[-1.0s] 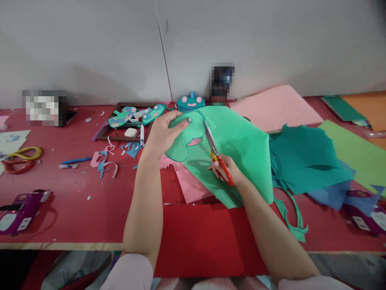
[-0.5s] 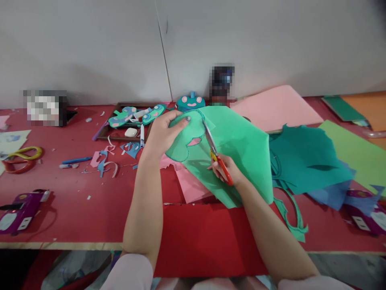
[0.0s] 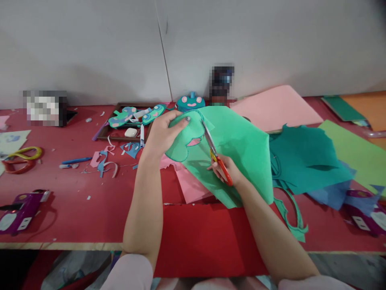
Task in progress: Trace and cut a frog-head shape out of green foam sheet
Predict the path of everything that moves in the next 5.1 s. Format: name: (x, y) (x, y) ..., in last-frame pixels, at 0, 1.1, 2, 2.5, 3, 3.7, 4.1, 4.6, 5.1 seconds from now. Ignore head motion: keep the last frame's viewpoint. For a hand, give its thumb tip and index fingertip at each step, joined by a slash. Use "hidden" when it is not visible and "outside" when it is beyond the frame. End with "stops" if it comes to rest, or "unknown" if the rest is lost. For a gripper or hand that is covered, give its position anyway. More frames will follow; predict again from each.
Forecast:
mint green frog-head foam cutout: (184, 137) (184, 137) (190, 135) (193, 140) (195, 147) (195, 147) (199, 148) stops
left hand: (189, 119)/(189, 121) (189, 119)/(190, 121) (198, 121)/(198, 120) (200, 124)/(199, 124) (205, 130)/(206, 129) (205, 130)/(206, 130) (208, 129)/(204, 132) stops
right hand: (210, 162)/(215, 166) (211, 161)/(214, 166) (210, 162)/(209, 162) (218, 164)/(205, 159) (219, 164)/(205, 157) (219, 163)/(206, 157) (220, 161)/(208, 159) stops

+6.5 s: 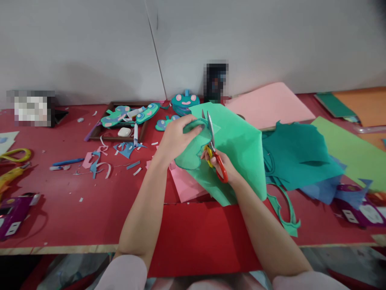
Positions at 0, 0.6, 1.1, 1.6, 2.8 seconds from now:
left hand: (201, 127)/(202, 128) (202, 128)/(201, 129) (201, 127)/(199, 128) (200, 128)/(199, 129) (196, 125)/(194, 125)

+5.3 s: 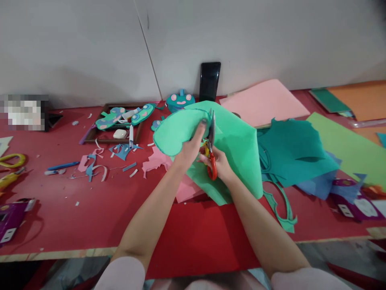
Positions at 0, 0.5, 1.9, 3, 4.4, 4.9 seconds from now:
mint green frog-head foam cutout: (180, 131) (178, 131) (190, 134) (193, 134) hidden (183, 122)
left hand: (200, 125)/(199, 125) (202, 118)/(199, 116) (211, 129)/(207, 122) (214, 129)/(213, 124) unknown
right hand: (200, 157)/(196, 151) (208, 157)/(195, 150) (209, 153)/(196, 150) (211, 151)/(205, 157) stops

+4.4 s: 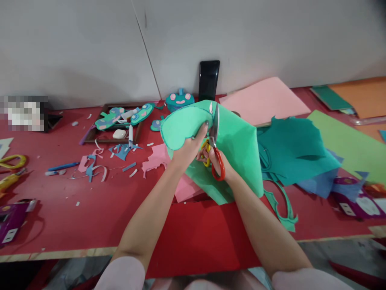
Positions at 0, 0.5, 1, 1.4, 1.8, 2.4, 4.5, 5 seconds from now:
mint green frog-head foam cutout: hidden (183, 122) (180, 115) (180, 114) (179, 112) (176, 107) (169, 104) (166, 106)
right hand: (210, 151)/(204, 159) (209, 151)/(203, 158) (206, 151)/(202, 159) (206, 151)/(202, 160) (206, 151)/(203, 161) (204, 152)/(203, 162) stops

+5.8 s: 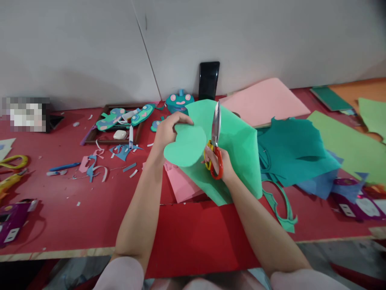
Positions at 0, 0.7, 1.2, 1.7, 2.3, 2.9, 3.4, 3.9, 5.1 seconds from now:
red and yellow handled scissors: (214, 145) (218, 144) (215, 143) (216, 143) (216, 144) (212, 146) (204, 138) (168, 144) (169, 160)
large mint green foam sheet: (227, 147) (227, 147) (227, 147) (227, 147) (227, 147) (227, 147) (227, 147) (219, 153) (297, 151)
mint green frog-head foam cutout: (186, 146) (188, 138) (171, 136) (189, 127) stops
small mint green foam scrap: hidden hidden (194, 149) (193, 151) (90, 88) (131, 165) stops
left hand: (189, 130)/(192, 124) (180, 132)/(178, 129) (159, 133)/(157, 128) (186, 157)/(195, 151) (117, 113)/(139, 100) (214, 140)/(218, 138) (207, 128)/(205, 137) (174, 134)/(171, 143) (174, 154)/(173, 160)
right hand: (204, 147)/(208, 157) (207, 143)/(211, 155) (204, 145)/(209, 156) (206, 144)/(210, 157) (205, 143)/(209, 156) (203, 149)/(208, 161) (235, 147)/(236, 144) (241, 157)/(253, 136) (346, 146)/(328, 140)

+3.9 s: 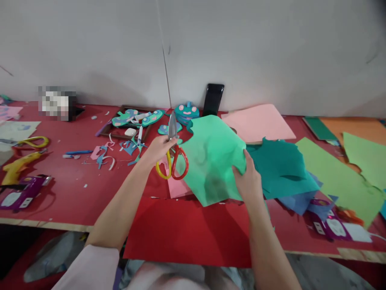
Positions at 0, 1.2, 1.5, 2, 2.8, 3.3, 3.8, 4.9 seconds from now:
red and yellow handled scissors: (172, 145) (170, 159) (171, 159) (171, 160) (176, 162) (170, 157) (140, 160) (141, 159)
large mint green foam sheet: (213, 160) (284, 169) (286, 172) stops
white marker pen: (140, 135) (140, 135) (140, 135) (140, 135) (140, 135) (140, 135) (140, 135) (207, 161)
left hand: (178, 138)/(175, 145) (175, 155)/(173, 161) (175, 155)/(173, 162) (175, 156)/(174, 161) (176, 155)/(181, 157) (172, 157)/(174, 153) (139, 158)/(138, 158) (187, 146)/(187, 150)
right hand: (232, 165)/(244, 149) (324, 171)/(310, 164) (316, 171)/(318, 163) (211, 165)/(210, 160) (186, 171)/(186, 180) (184, 170)/(181, 174) (183, 173)/(180, 175) (196, 165)/(196, 153)

